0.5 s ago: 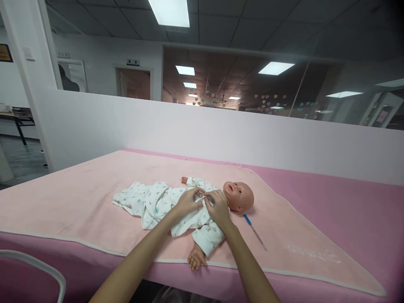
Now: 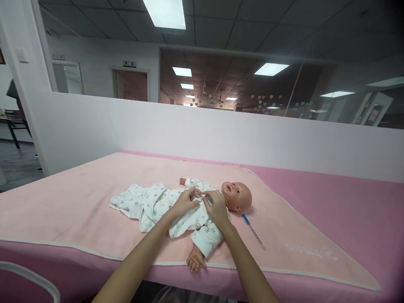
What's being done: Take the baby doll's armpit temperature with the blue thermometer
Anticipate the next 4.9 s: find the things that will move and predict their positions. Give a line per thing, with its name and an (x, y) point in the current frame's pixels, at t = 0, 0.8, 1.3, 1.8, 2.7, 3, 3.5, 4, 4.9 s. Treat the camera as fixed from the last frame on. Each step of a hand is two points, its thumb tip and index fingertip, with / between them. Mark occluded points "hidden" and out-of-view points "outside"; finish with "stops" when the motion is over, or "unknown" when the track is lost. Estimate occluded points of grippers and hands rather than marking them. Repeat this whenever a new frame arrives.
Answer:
left hand: (197, 203)/(202, 194) (198, 202)/(202, 198) (185, 212)/(190, 201) (185, 205)/(189, 201) (183, 201)/(188, 201) (182, 199)/(186, 202) (183, 199)/(186, 202) (182, 201)/(184, 203) (182, 201)/(183, 203)
right hand: (204, 198)/(202, 195) (203, 200)/(202, 195) (189, 202)/(189, 202) (190, 196)/(191, 198) (191, 198)/(190, 199) (190, 198)/(190, 199) (190, 198)/(190, 199) (189, 199)/(189, 199) (200, 192)/(202, 193)

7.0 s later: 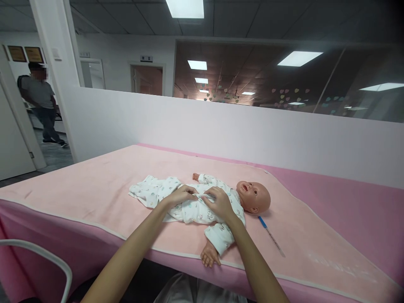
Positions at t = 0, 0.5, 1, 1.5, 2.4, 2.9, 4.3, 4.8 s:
right hand: (204, 196)/(205, 197) (203, 196)/(206, 197) (204, 195)/(207, 197) (205, 194)/(207, 196) (204, 195)/(206, 196) (200, 199)/(202, 195) (205, 193)/(204, 196) (224, 203)/(224, 198)

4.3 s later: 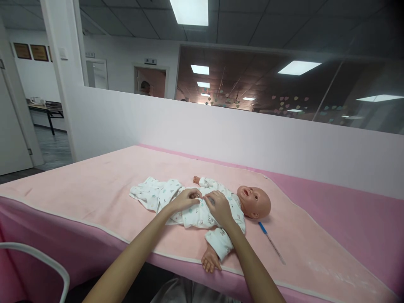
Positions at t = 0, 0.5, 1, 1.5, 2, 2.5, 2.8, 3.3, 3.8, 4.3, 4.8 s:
blue-tipped thermometer: (271, 242) (271, 242) (272, 244) (279, 242) (272, 234) (279, 173) (261, 173) (238, 180) (244, 196) (260, 206) (273, 247)
left hand: (199, 201)/(202, 200) (199, 200)/(201, 199) (199, 201)/(201, 199) (199, 200)/(201, 199) (199, 200)/(201, 200) (199, 200)/(201, 199) (198, 200)/(201, 200) (198, 200)/(200, 200) (198, 201)/(201, 200) (198, 200)/(201, 200) (228, 197)/(230, 194)
right hand: (206, 197)/(205, 200) (226, 208)/(225, 202) (285, 261)/(284, 263) (295, 237)/(295, 239) (281, 223)/(278, 220) (294, 170)/(289, 171) (274, 173)/(271, 174) (255, 180)/(252, 183) (252, 190)/(248, 194) (284, 214)/(283, 215) (291, 263)/(292, 267)

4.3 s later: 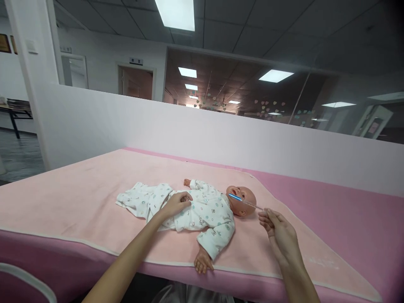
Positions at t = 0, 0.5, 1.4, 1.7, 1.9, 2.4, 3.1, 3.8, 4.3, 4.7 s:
blue-tipped thermometer: (247, 203) (259, 239) (252, 234) stops
left hand: (189, 202)/(192, 201) (218, 197)/(220, 193) (216, 199)/(219, 198) (216, 198)/(217, 200) (216, 198)/(218, 198) (216, 198)/(217, 197) (213, 193)/(215, 194) (205, 201)/(208, 201) (204, 200)/(207, 198) (204, 200)/(205, 201)
right hand: (267, 209)/(266, 210) (275, 252)/(275, 255) (221, 199)/(215, 194) (222, 201)/(217, 195) (223, 200)/(218, 193) (222, 198)/(221, 191) (225, 199)/(221, 195) stops

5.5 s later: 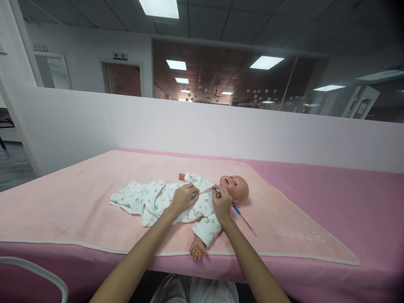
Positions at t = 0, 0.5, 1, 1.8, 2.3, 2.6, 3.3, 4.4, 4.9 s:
left hand: (198, 193)/(200, 194) (190, 184)/(188, 195) (186, 198)/(185, 198) (186, 200)/(180, 207) (185, 199)/(184, 201) (187, 178)/(185, 182) (207, 180)/(208, 187) (202, 174)/(206, 185) (197, 179)/(198, 178)
right hand: (216, 190)/(213, 189) (219, 189)/(215, 188) (218, 189)/(214, 188) (217, 189)/(214, 188) (216, 189)/(213, 188) (217, 188)/(215, 186) (246, 210)/(246, 207) (204, 181)/(207, 179) (211, 186)/(208, 188)

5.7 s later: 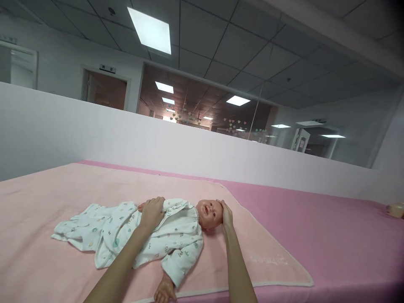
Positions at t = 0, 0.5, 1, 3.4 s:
left hand: (160, 210)/(163, 206) (163, 209)/(165, 203) (163, 210)/(166, 202) (163, 208)/(166, 198)

